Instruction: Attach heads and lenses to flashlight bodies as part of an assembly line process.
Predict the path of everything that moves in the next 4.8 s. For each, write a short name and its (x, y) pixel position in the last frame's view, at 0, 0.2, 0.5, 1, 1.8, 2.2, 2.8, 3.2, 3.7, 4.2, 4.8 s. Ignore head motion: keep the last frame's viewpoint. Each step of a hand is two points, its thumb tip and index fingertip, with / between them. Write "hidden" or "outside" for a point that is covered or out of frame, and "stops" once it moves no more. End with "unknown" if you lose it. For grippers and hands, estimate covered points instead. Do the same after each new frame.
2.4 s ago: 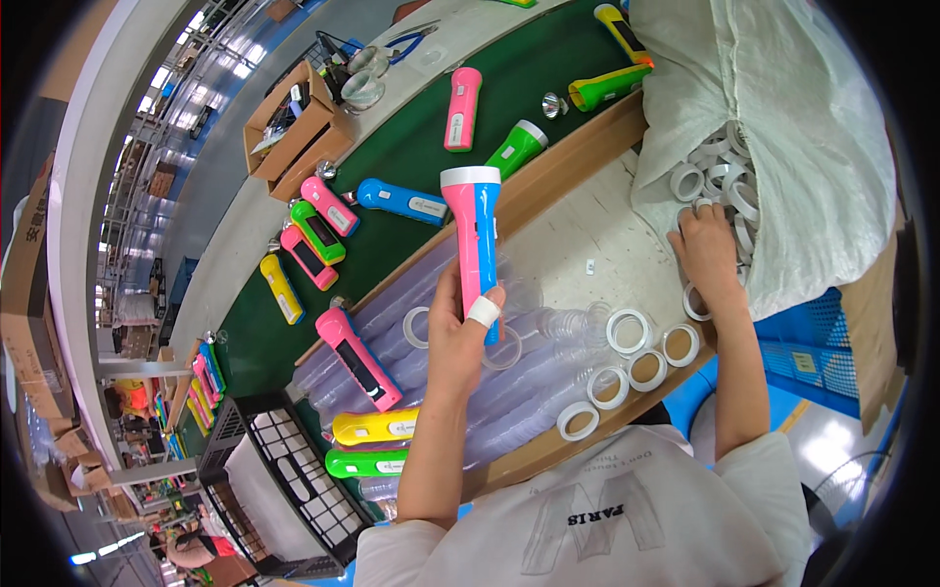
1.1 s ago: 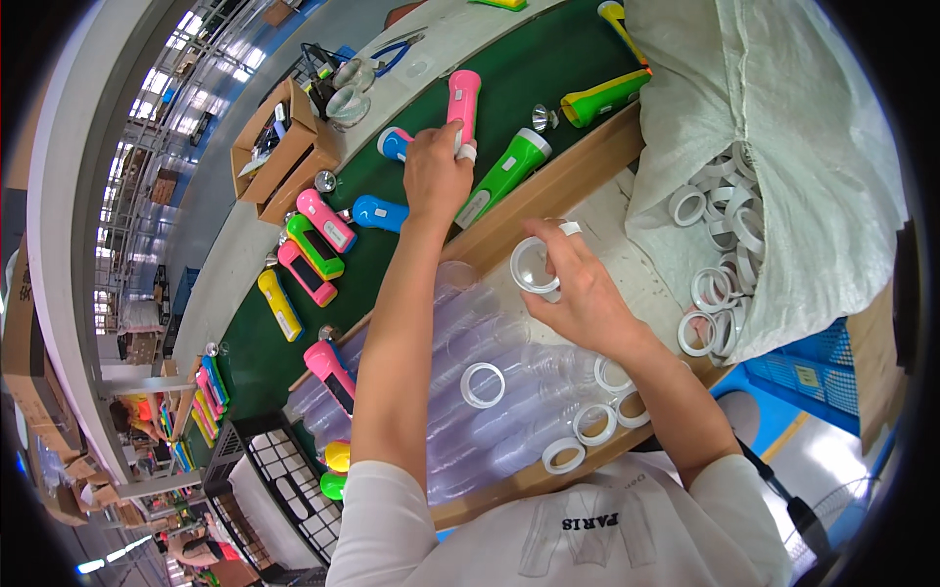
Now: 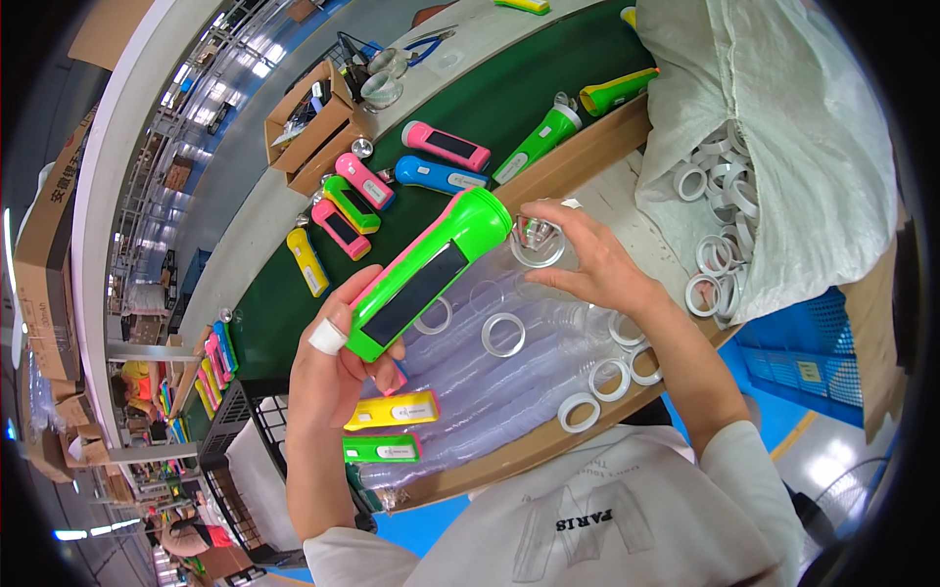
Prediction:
pink and green flashlight: (426, 274) (430, 294) (418, 315) (490, 385) (535, 310) (546, 305) (574, 385) (567, 358) (441, 166) (524, 150) (524, 150)
white head ring: (536, 242) (533, 251) (532, 261) (569, 353) (586, 273) (588, 264) (587, 308) (591, 301) (454, 120) (549, 114) (549, 114)
white head ring: hidden hidden hidden hidden hidden hidden hidden hidden hidden (587, 222) (615, 197)
left hand: (341, 305)/(378, 274) (329, 319)/(389, 298) (358, 358)/(378, 316) (455, 435)/(465, 370) (492, 363)/(523, 327) (516, 345)/(534, 307) (580, 426)/(580, 389) (566, 394)/(550, 355) (451, 208)/(424, 180) (473, 238)/(480, 227) (588, 93)/(588, 64)
right hand: (534, 279)/(528, 207) (529, 287)/(525, 218) (535, 296)/(528, 242) (536, 413)/(510, 324) (573, 229)/(543, 262) (575, 222)/(550, 254) (615, 297)/(589, 294) (588, 292)/(588, 289) (674, 207)/(686, 200) (596, 196)/(579, 215) (633, 166)/(620, 198)

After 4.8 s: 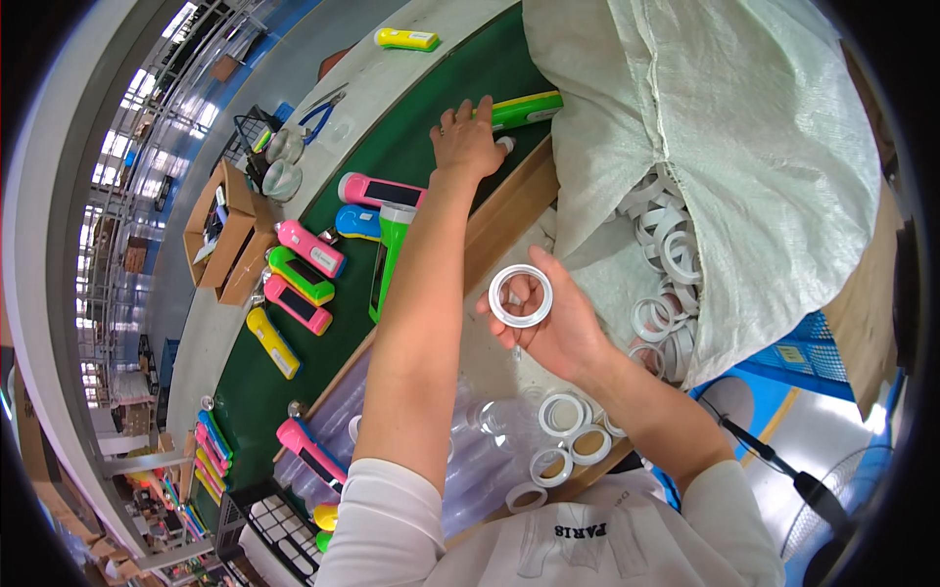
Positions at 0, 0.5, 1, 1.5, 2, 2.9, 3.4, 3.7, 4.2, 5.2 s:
green and yellow flashlight: (517, 112) (330, 66) (342, 410) (377, 499) (414, 536) (447, 537) (438, 487) (453, 501) (461, 517) (469, 485)
white head ring: (520, 295) (511, 297) (488, 366) (475, 427) (494, 461) (487, 433) (483, 420) (463, 447) (449, 467) (460, 447)
left hand: (489, 140)/(483, 104) (376, 117)/(361, 105) (445, 442)/(414, 384) (449, 472)/(416, 451) (429, 573)/(376, 482) (452, 536)/(432, 515) (439, 504)/(414, 474) (426, 502)/(459, 471) (477, 526)/(496, 488) (515, 502)/(483, 470)
right hand: (539, 247)/(526, 296) (534, 249)/(515, 297) (499, 322)/(457, 351) (480, 393)/(443, 395) (458, 484)/(451, 440) (471, 529)/(440, 494) (454, 386)/(437, 411) (470, 429)/(435, 422) (445, 468)/(438, 442) (453, 454)/(450, 427)

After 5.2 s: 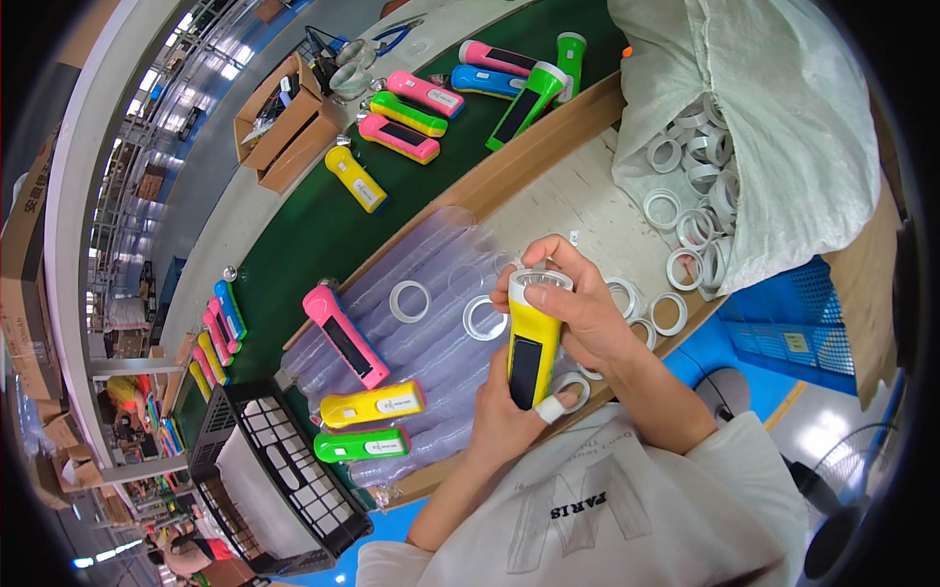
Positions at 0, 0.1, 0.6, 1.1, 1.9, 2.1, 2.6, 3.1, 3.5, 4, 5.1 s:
green and yellow flashlight: (533, 342) (543, 354) (540, 357) (372, 258) (524, 379) (533, 414) (536, 333) (376, 244) (521, 325) (540, 426) hidden
white head ring: (539, 283) (548, 292) (555, 290) (373, 197) (541, 298) (561, 314) (552, 277) (385, 179) (537, 250) (567, 316) hidden
left hand: (564, 387)/(534, 349) (578, 410)/(550, 367) (558, 394)/(528, 355) (374, 272)/(369, 254) (567, 416)/(544, 367) (554, 449)/(576, 393) (552, 379)/(526, 328) (369, 257)/(389, 240) (512, 360)/(521, 316) (554, 463)/(580, 413) (477, 96)/(473, 69)
right hand: (535, 283)/(527, 268) (549, 291)/(534, 272) (541, 297)/(546, 281) (650, 221)/(662, 202) (529, 308)/(513, 281) (572, 319)/(538, 296) (543, 278)/(548, 262) (652, 241)/(666, 221) (546, 249)/(510, 229) (596, 317)/(569, 313) (653, 248)/(665, 230)

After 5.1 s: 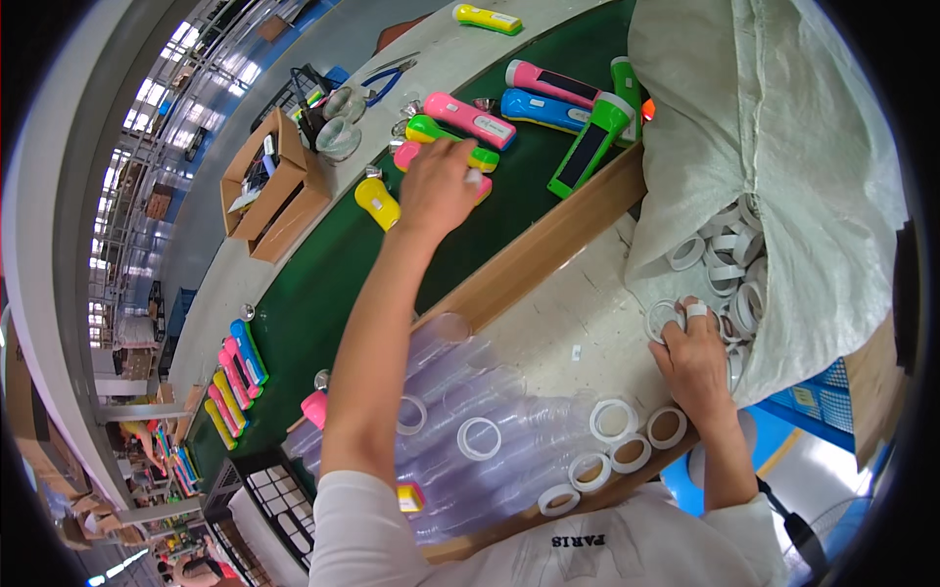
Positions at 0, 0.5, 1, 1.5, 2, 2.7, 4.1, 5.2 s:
blue and yellow flashlight: (548, 112) (563, 105) (551, 124) (434, 230) (398, 300) (436, 246) (405, 502) (482, 511)
white head ring: (665, 321) (643, 324) (626, 340) (604, 343) (509, 348) (514, 338) (493, 373) hidden
pink and blue flashlight body: (470, 120) (470, 120) (452, 115) (350, 215) (320, 329) stops
green and yellow flashlight body: (451, 142) (451, 142) (451, 142) (331, 236) (302, 362) stops
pink and yellow flashlight body: (438, 169) (438, 169) (438, 169) (334, 282) (297, 369) stops
yellow and blue flashlight body: (382, 208) (382, 208) (382, 208) (303, 286) (281, 389) stops
left hand: (471, 178)/(466, 144) (532, 120)/(539, 83) (522, 137)/(525, 103) (404, 265)/(398, 224) (456, 370)/(479, 357) (438, 226)/(422, 234) (380, 524)/(390, 428) (465, 514)/(480, 491)
right hand: (657, 353)/(671, 336) (637, 351)/(648, 340) (624, 363)/(630, 345) (595, 370)/(610, 314) (511, 369)/(505, 317) (514, 365)/(508, 306) (501, 406)/(492, 355) (521, 444)/(498, 435)

